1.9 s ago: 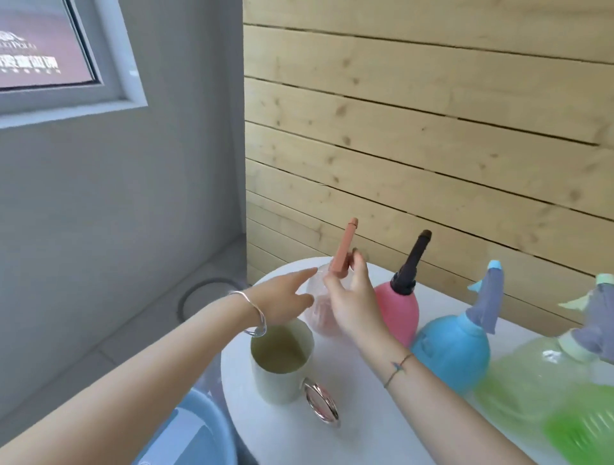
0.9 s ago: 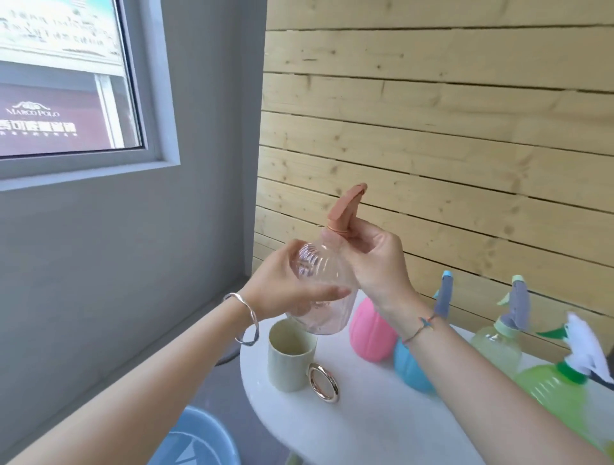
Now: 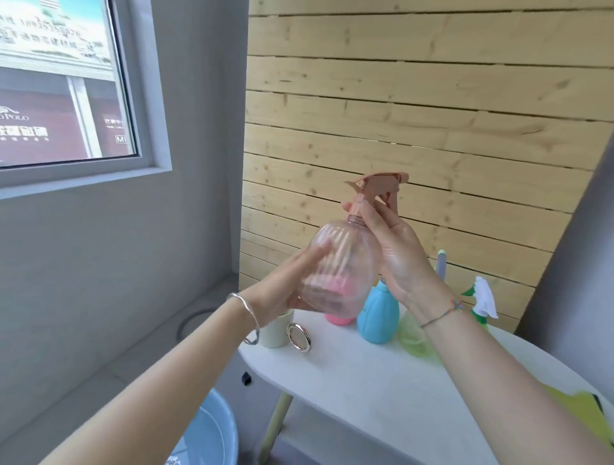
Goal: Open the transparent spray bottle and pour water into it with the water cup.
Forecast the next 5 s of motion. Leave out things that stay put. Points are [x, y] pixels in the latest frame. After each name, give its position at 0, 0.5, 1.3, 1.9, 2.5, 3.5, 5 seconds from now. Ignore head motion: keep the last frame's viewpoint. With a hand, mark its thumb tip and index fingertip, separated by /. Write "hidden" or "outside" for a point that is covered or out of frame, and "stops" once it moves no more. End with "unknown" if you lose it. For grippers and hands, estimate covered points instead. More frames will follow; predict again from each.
transparent pink ribbed bottle: [340, 268] [346, 295] [319, 324] [298, 354] [278, 376] [113, 407] outside
salmon pink spray nozzle: [377, 188] [376, 210] [409, 129] [350, 334] [352, 368] [344, 373] hidden
cream cup with metal ring handle: [274, 331] [274, 331] [274, 331] [274, 331] [274, 331] [193, 359] [174, 457]
left hand: [336, 241]/[341, 255] [358, 271]/[339, 264] [335, 313]/[334, 305] [313, 352]/[310, 335] [291, 377]/[292, 354] [113, 419]/[103, 385] [107, 455]/[84, 441]
right hand: [360, 207]/[349, 203] [354, 231]/[346, 222] [394, 147]/[377, 148] [353, 351]/[351, 352] [352, 356]/[359, 359] [220, 338]/[227, 358] [170, 435]/[185, 445]

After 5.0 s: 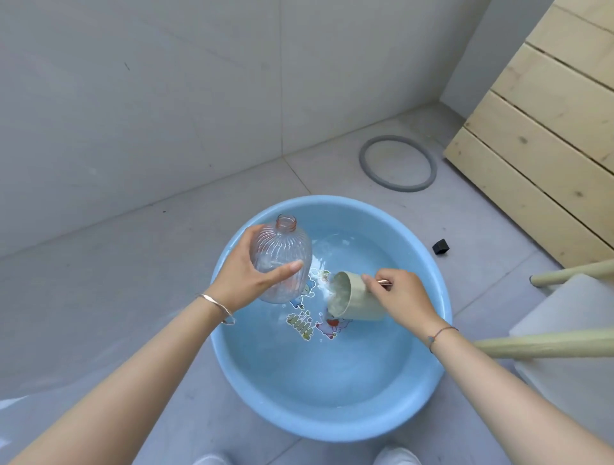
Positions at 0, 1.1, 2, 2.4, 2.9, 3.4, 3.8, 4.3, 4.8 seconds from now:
transparent pink ribbed bottle: [281, 262] [300, 280] stops
cream cup with metal ring handle: [356, 296] [346, 248] [344, 237] [343, 233] [337, 224] [331, 220] [322, 217] [306, 203] [307, 207]
left hand: [304, 264]/[275, 229] [318, 311]/[302, 249] [321, 310]/[304, 252] [321, 312]/[303, 255] [324, 312]/[306, 257] stops
right hand: [363, 274]/[380, 296] [397, 227]/[419, 261] [393, 219]/[414, 244] [389, 217]/[415, 243] [384, 215]/[417, 239] [377, 219]/[410, 240] [368, 224]/[403, 240] [354, 222]/[389, 243] [357, 225]/[389, 244]

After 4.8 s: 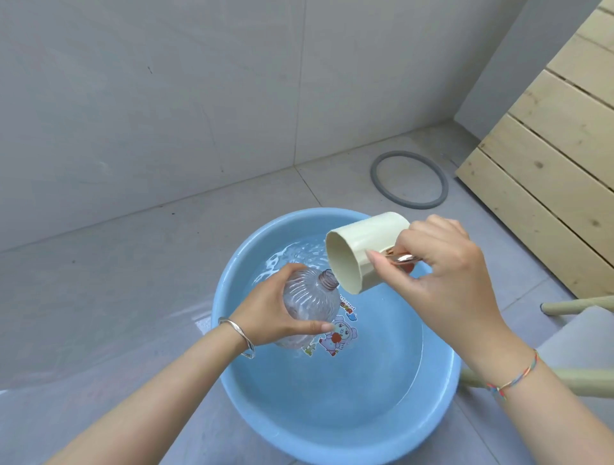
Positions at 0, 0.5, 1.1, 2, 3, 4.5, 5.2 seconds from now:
transparent pink ribbed bottle: [311, 297] [294, 292] [293, 291] [304, 298] [305, 303] [307, 306] [302, 300]
cream cup with metal ring handle: [367, 252] [377, 308] [363, 313] [378, 281] [384, 270] [370, 254] [379, 275]
left hand: [334, 328]/[312, 268] [314, 319]/[295, 266] [316, 315]/[294, 262] [326, 331]/[306, 268] [324, 336]/[309, 272] [328, 338]/[310, 275] [324, 330]/[304, 270]
right hand: [374, 244]/[406, 266] [379, 284]/[393, 296] [369, 295]/[389, 316] [423, 261]/[453, 294] [415, 258]/[443, 284] [377, 256]/[407, 278] [394, 250]/[418, 267]

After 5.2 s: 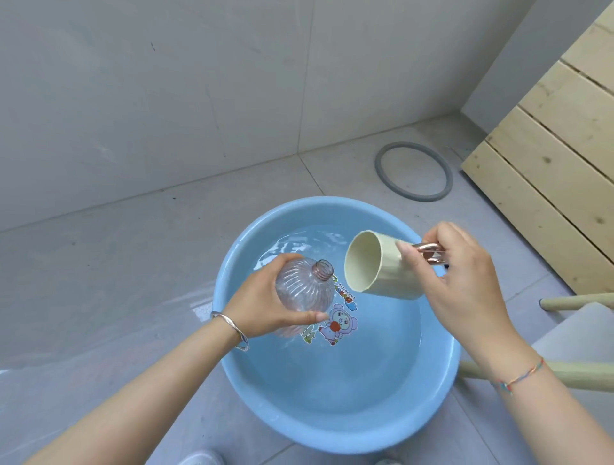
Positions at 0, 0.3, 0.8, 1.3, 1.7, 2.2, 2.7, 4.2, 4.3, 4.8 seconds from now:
cream cup with metal ring handle: [384, 265] [378, 299] [373, 310] [381, 291] [386, 273] [384, 270] [390, 265] [376, 249] [374, 249] [389, 241]
left hand: [326, 318]/[307, 258] [323, 315]/[303, 258] [324, 315]/[302, 260] [326, 315]/[304, 255] [333, 321]/[312, 256] [336, 326]/[315, 261] stops
right hand: [401, 240]/[424, 257] [385, 277]/[405, 294] [375, 291]/[395, 309] [423, 274]/[433, 301] [434, 255]/[463, 287] [417, 255]/[448, 280] [423, 253]/[456, 278] [385, 247]/[413, 268] [383, 249]/[412, 272] [409, 239]/[434, 265]

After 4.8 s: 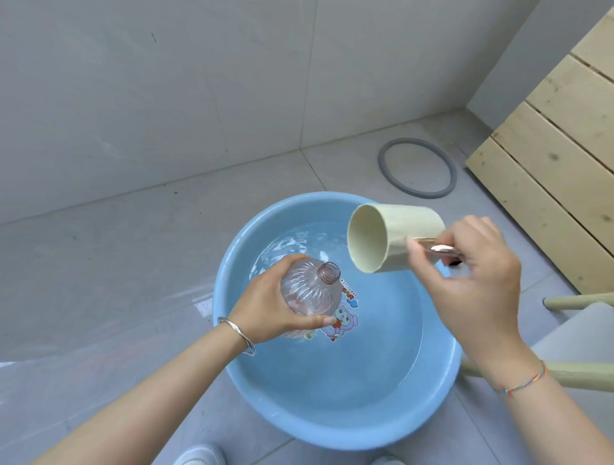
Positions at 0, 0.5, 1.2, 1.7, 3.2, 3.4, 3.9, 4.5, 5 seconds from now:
cream cup with metal ring handle: [392, 237] [380, 301] [386, 287] [388, 253] [380, 238] [379, 236] [370, 233] [384, 229] [385, 293]
left hand: [334, 323]/[314, 259] [331, 312]/[308, 254] [333, 311]/[310, 252] [339, 315]/[316, 255] [344, 321]/[321, 258] [344, 320]/[321, 257] [345, 317]/[320, 255] [341, 311]/[315, 250] [338, 317]/[309, 253]
right hand: [413, 235]/[438, 261] [384, 291]/[408, 300] [410, 272]/[437, 294] [430, 244]/[457, 268] [395, 235]/[424, 257] [393, 234]/[421, 256] [380, 236]/[407, 261] [408, 227]/[433, 254] [393, 285]/[411, 292]

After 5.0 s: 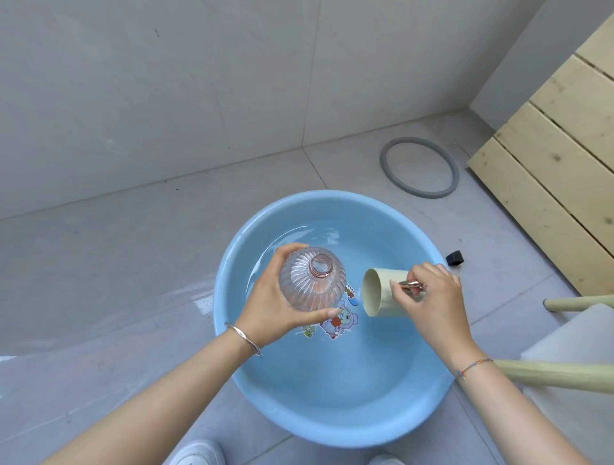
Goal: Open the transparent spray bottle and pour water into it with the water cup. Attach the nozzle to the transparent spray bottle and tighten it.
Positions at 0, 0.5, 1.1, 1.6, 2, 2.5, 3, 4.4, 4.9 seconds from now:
transparent pink ribbed bottle: [313, 280] [313, 279] [319, 280] [319, 279] [319, 278] [321, 271] [447, 182] hidden hidden
cream cup with metal ring handle: [386, 292] [385, 285] [381, 238] [378, 225] [371, 220] [420, 200] hidden hidden hidden
left hand: [338, 315]/[310, 251] [340, 311]/[310, 249] [346, 313]/[318, 249] [347, 311]/[317, 247] [345, 311]/[315, 247] [351, 307]/[316, 237] [543, 248]/[449, 94] unknown
right hand: [393, 284]/[411, 292] [401, 275]/[424, 291] [411, 234]/[441, 261] [393, 230]/[422, 260] [382, 232]/[407, 260] [500, 200]/[509, 248] outside unknown

